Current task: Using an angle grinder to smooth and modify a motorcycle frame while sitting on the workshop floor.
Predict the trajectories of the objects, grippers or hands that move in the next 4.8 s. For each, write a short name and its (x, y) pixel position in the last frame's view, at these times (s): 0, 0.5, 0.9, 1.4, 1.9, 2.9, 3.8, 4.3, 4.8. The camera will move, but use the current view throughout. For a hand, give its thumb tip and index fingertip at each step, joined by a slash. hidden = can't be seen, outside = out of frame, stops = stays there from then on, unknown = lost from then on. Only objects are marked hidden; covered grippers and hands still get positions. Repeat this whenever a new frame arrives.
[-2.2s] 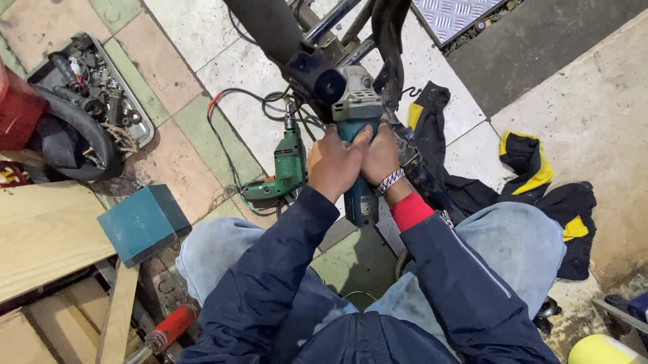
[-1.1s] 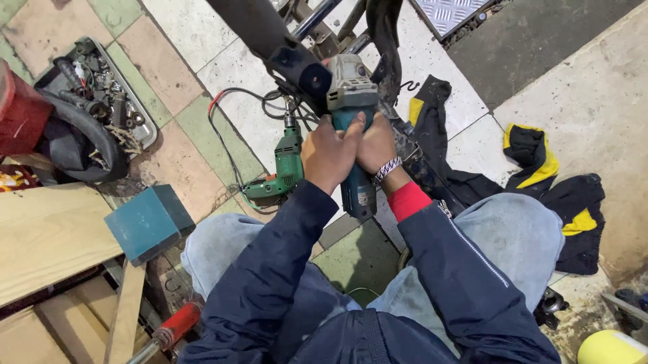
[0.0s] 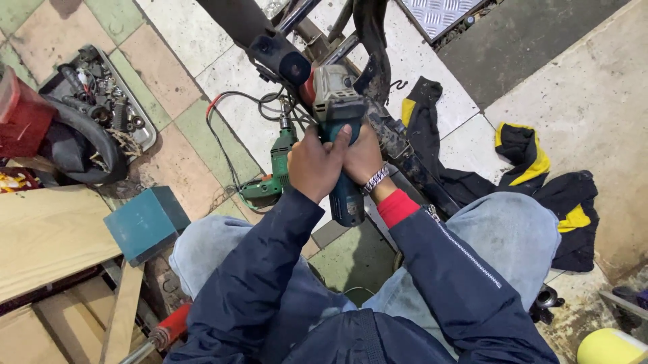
teal and grey angle grinder: (340, 123) (338, 125) (336, 126) (335, 126) (333, 127) (330, 129) (327, 128) (327, 124) (327, 135)
left hand: (347, 128)/(325, 137) (346, 132)/(321, 135) (346, 133)/(318, 131) (346, 133)/(316, 129) (344, 136)/(315, 133) (343, 138)/(310, 132) (344, 141)/(305, 130) (343, 138)/(300, 124) (337, 144)/(309, 141)
right hand: (340, 119)/(343, 125) (338, 126)/(340, 127) (341, 121)/(338, 124) (334, 127)/(335, 124) (332, 130)/(331, 124) (330, 130)/(330, 121) (311, 142)/(329, 121) (319, 130)/(328, 118) (328, 137)/(328, 135)

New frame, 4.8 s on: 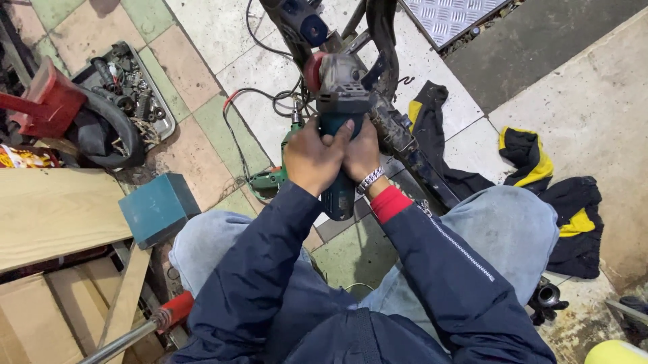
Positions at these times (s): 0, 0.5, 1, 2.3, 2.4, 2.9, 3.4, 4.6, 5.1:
teal and grey angle grinder: (341, 118) (345, 127) (345, 132) (341, 115) (341, 115) (341, 115) (337, 124) (327, 134) (329, 130)
left hand: (350, 125)/(323, 124) (356, 135)/(324, 128) (356, 136)/(328, 130) (386, 126)/(326, 111) (385, 127)/(325, 112) (383, 126)/(323, 112) (366, 144)/(318, 121) (350, 149)/(327, 135) (348, 150)/(328, 136)
right hand: (342, 120)/(342, 119) (342, 133)/(344, 127) (341, 138)/(347, 138) (315, 136)/(330, 128) (314, 135)/(329, 129) (313, 137)/(327, 130) (317, 139)/(327, 132) (322, 156)/(337, 125) (336, 144)/(337, 118)

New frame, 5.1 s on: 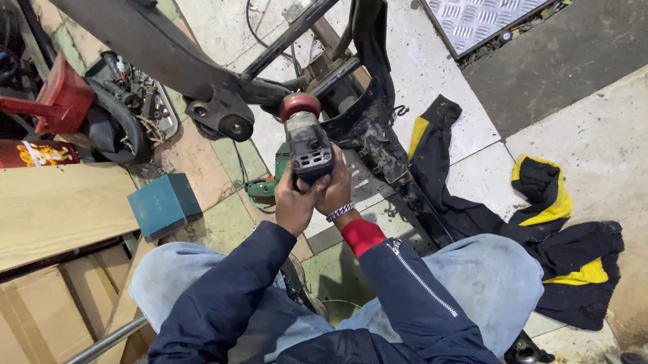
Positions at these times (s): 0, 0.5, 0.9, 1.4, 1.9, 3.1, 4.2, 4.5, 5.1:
teal and grey angle grinder: (311, 156) (301, 162) (304, 160) (300, 160) (293, 161) (288, 160) (293, 155) (297, 155) (322, 148)
left hand: (330, 178)/(310, 161) (324, 181)/(301, 166) (328, 177)/(304, 166) (325, 177)/(302, 168) (314, 181)/(287, 163) (311, 184)/(287, 167) (309, 187)/(278, 153) (310, 189)/(275, 153) (328, 179)/(310, 163)
right hand: (316, 172)/(320, 141) (286, 186)/(311, 150) (284, 186)/(309, 158) (285, 183)/(310, 155) (275, 188)/(303, 155) (280, 177)/(295, 148) (279, 176)/(307, 144) (279, 175)/(311, 145) (328, 165)/(337, 142)

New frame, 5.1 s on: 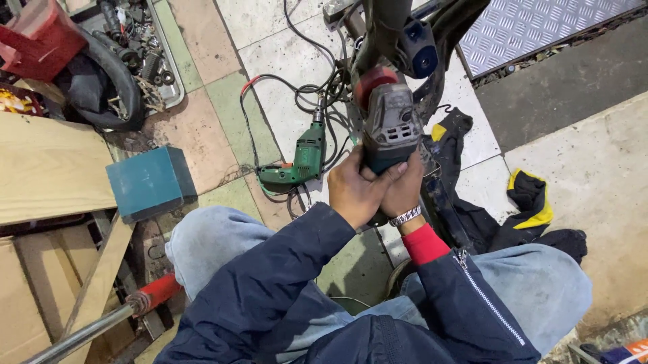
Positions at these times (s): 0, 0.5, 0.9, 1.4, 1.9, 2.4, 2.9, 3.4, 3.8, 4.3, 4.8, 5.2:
teal and grey angle grinder: (390, 140) (399, 139) (397, 139) (394, 139) (396, 137) (396, 136) (397, 134) (397, 132) stops
left hand: (407, 167)/(375, 152) (416, 165)/(380, 142) (415, 166)/(376, 138) (413, 167)/(375, 136) (412, 166)/(376, 134) (410, 165)/(376, 135) (414, 164)/(374, 131) (412, 164)/(373, 129) (413, 163)/(375, 128) (412, 162)/(375, 125) (409, 160)/(375, 131) (409, 159)/(377, 133)
right hand: (389, 157)/(397, 137) (396, 156)/(400, 139) (405, 160)/(399, 140) (378, 161)/(395, 141) (385, 156)/(395, 138) (392, 155)/(395, 136) (376, 160)/(396, 136) (386, 152)/(406, 127) (397, 152)/(406, 123) (403, 152)/(405, 118) (402, 148)/(394, 126) (399, 147)/(397, 125)

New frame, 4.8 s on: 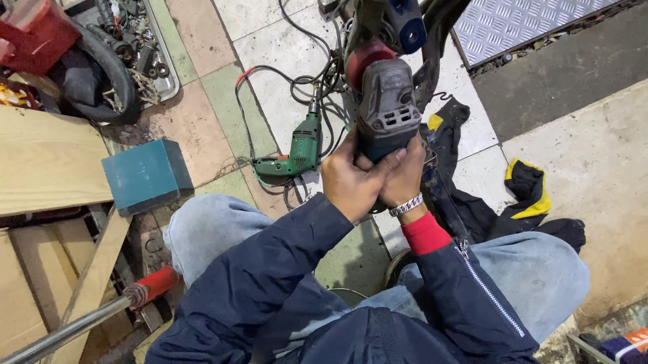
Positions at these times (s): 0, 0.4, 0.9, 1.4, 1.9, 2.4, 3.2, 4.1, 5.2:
teal and grey angle grinder: (389, 123) (389, 121) (393, 119) (390, 121) (397, 116) (391, 119) (352, 118) (353, 118) (346, 121)
left hand: (403, 154)/(370, 124) (403, 152)/(371, 127) (410, 147)/(372, 124) (408, 152)/(372, 123) (413, 151)/(368, 115) (405, 155)/(364, 117) (361, 154)/(355, 142) (365, 150)/(361, 142) (358, 148)/(357, 140)
right hand: (396, 142)/(389, 120) (394, 141)/(392, 119) (389, 137)/(395, 123) (383, 138)/(390, 121) (405, 140)/(397, 117) (399, 147)/(400, 109) (343, 160)/(369, 127) (353, 155)/(374, 118) (354, 154)/(372, 117)

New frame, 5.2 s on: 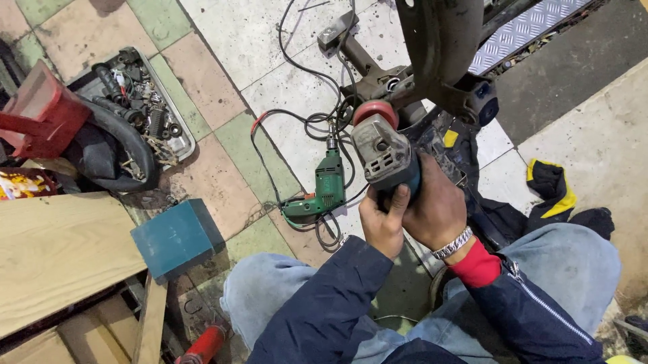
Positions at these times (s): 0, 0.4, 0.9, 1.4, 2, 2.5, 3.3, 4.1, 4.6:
right hand: (400, 191)/(412, 154) (401, 190)/(413, 153) (400, 190)/(414, 152) (401, 188)/(414, 150) (403, 188)/(416, 150) (405, 188)/(419, 148) (406, 187)/(419, 147) (408, 187)/(425, 145) (408, 186)/(426, 145)

